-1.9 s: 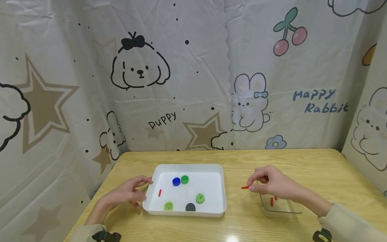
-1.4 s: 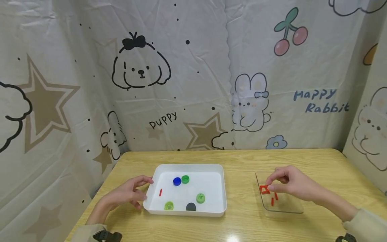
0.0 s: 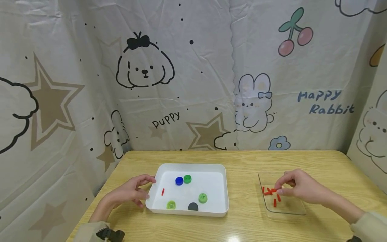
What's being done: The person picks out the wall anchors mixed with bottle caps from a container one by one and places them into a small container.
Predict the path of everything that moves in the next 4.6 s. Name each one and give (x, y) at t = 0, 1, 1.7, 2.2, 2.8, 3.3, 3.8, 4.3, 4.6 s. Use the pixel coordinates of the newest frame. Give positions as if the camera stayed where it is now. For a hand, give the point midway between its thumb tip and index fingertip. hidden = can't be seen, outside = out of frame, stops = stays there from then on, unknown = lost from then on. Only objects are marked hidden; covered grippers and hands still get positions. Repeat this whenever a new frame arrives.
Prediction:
right hand: (273, 190) (272, 185) (246, 180) (219, 182) (192, 184) (175, 185) (168, 186) (165, 189) (164, 191)

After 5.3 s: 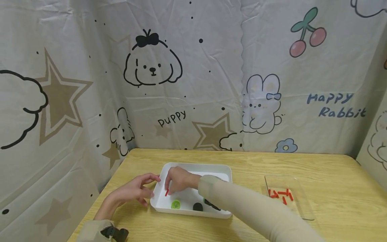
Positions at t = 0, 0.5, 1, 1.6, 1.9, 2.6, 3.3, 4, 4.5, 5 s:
red wall anchor: (167, 192) (168, 194) (169, 193) (169, 192) (173, 188) (181, 187) (194, 185) (213, 184) (229, 186) (246, 184)
right hand: (169, 190) (171, 189) (171, 189) (173, 188) (175, 184) (184, 184) (197, 183) (215, 182) (231, 184) (248, 182)

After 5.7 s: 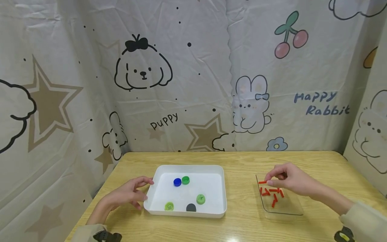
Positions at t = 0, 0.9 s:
red wall anchor: (262, 182) (272, 190)
right hand: (263, 180) (272, 189)

